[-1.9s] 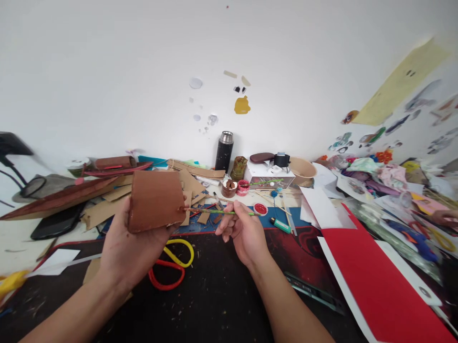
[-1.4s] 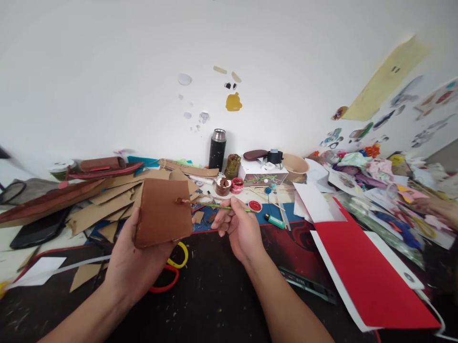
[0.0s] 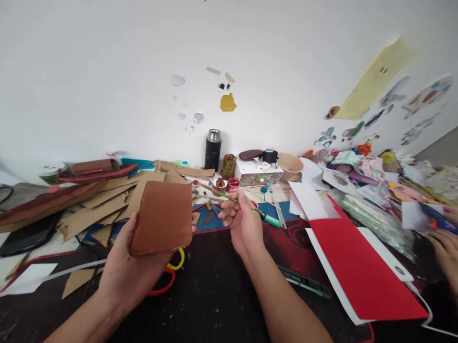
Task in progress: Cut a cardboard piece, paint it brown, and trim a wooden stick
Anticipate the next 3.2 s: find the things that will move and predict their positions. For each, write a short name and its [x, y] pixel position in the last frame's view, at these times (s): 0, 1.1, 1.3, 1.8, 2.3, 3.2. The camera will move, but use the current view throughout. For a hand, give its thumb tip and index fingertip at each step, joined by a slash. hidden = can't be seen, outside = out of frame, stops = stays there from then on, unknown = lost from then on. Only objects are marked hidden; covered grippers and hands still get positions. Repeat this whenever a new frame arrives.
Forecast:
brown painted cardboard piece: [162, 217] [169, 219] [170, 221] [172, 222] [174, 222] [152, 208]
thin green paintbrush: [228, 199] [222, 200] [218, 201] [216, 200] [212, 205] [206, 205]
left hand: [142, 217]/[160, 201] [152, 219]/[164, 204] [155, 220]/[167, 204] [158, 220]/[170, 204] [158, 219]/[171, 205] [134, 206]/[154, 191]
right hand: [239, 190]/[230, 197] [235, 192]/[224, 199] [232, 193]/[221, 201] [229, 195]/[218, 203] [226, 199]/[213, 205] [218, 194]/[207, 203]

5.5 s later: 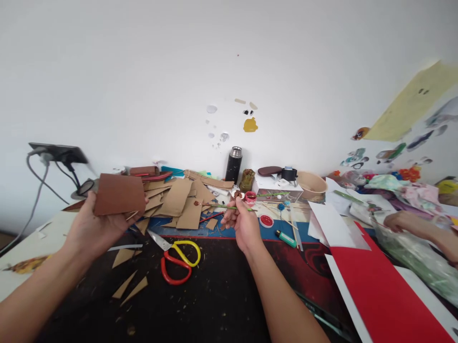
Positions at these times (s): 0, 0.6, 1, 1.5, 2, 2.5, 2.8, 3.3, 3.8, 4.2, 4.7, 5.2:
brown painted cardboard piece: [120, 194] [141, 199] [149, 197] [152, 199] [157, 203] stops
thin green paintbrush: [225, 208] [226, 207] [227, 207] [227, 208] [228, 210] [229, 206] [239, 201] [264, 187] [256, 189] [254, 186] [252, 190] [255, 194]
left hand: [92, 186]/[120, 179] [117, 188]/[149, 188] [127, 187]/[155, 185] [126, 189]/[155, 192] [120, 202]/[151, 210] [162, 222]/[174, 222] [197, 233]/[190, 251] [196, 250]/[186, 267] [195, 250]/[190, 266] [197, 250]/[199, 248] [202, 267]/[208, 262] [204, 267]/[209, 264]
right hand: [237, 195]/[230, 205] [237, 196]/[230, 206] [237, 196]/[230, 206] [236, 196]/[230, 205] [234, 197]/[228, 208] [238, 195]/[231, 205] [246, 190]/[239, 199] [257, 175]/[254, 188] [253, 175]/[250, 190] [251, 174]/[250, 189] [246, 177]/[246, 190] [249, 184]/[256, 188]

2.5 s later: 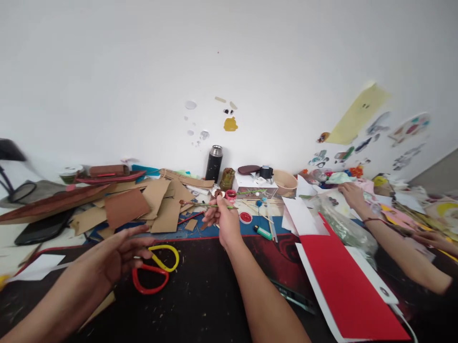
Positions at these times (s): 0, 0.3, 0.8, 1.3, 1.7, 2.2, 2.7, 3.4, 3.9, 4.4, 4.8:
thin green paintbrush: [209, 206] [219, 200] [244, 185] [236, 188] [234, 185] [232, 188] [236, 192] [236, 202] [235, 196] [234, 188] [234, 188]
left hand: [133, 228]/[148, 227] [175, 236]/[167, 256] [174, 253]/[163, 274] [173, 254]/[168, 272] [175, 253]/[177, 252] [181, 270]/[188, 264] [183, 271]/[188, 267] [182, 274]/[167, 292] [182, 270]/[166, 291] stops
right hand: [218, 194]/[211, 204] [226, 188]/[219, 198] [237, 173]/[234, 186] [232, 174]/[230, 188] [231, 173]/[230, 187] [226, 175]/[226, 188] [229, 182]/[236, 186] [234, 196]/[237, 199] [234, 188]/[232, 193] [245, 174]/[240, 177] [244, 174]/[240, 180]

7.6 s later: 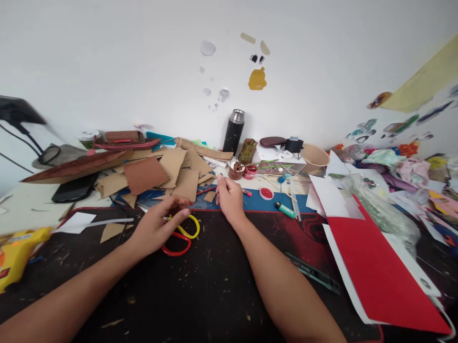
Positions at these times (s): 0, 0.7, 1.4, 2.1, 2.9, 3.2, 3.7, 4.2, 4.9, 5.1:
scissors with red and yellow handles: [174, 230] [174, 230] [174, 230] [174, 230] [174, 230] [174, 230] [182, 212] [200, 190] [214, 189] [208, 190]
left hand: [190, 209]/[189, 208] [209, 218]/[203, 211] [205, 211]/[199, 214] [201, 201]/[197, 204] [184, 216]/[185, 212] [184, 223]/[184, 225] [189, 228]/[194, 229] unknown
right hand: [218, 174]/[218, 193] [206, 195]/[211, 200] [207, 201]/[216, 204] [205, 188]/[213, 195] [209, 186]/[215, 203] [212, 183]/[217, 200] [192, 197]/[198, 212] [207, 183]/[202, 195] [225, 179]/[215, 192] [221, 181]/[214, 194]

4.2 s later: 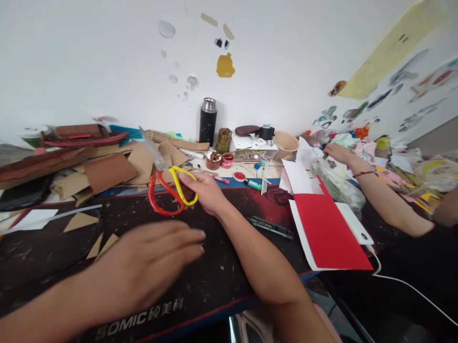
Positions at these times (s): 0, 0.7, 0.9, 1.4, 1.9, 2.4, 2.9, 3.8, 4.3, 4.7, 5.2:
scissors with red and yellow handles: [167, 179] [185, 177] [181, 179] [171, 186] [179, 188] [177, 192] [179, 194] [184, 211] [187, 215] stops
long tapered cardboard scrap: [108, 245] [108, 245] [108, 245] [101, 237] [93, 228] [88, 236] stops
right hand: [177, 173]/[175, 186] [195, 168]/[188, 181] [191, 170]/[187, 184] [182, 177]/[180, 191] [189, 179]/[187, 193] [188, 182]/[187, 197] [189, 186]/[186, 200] [189, 205]/[199, 218] [199, 201]/[200, 203] [194, 191]/[195, 191] [190, 186]/[190, 182]

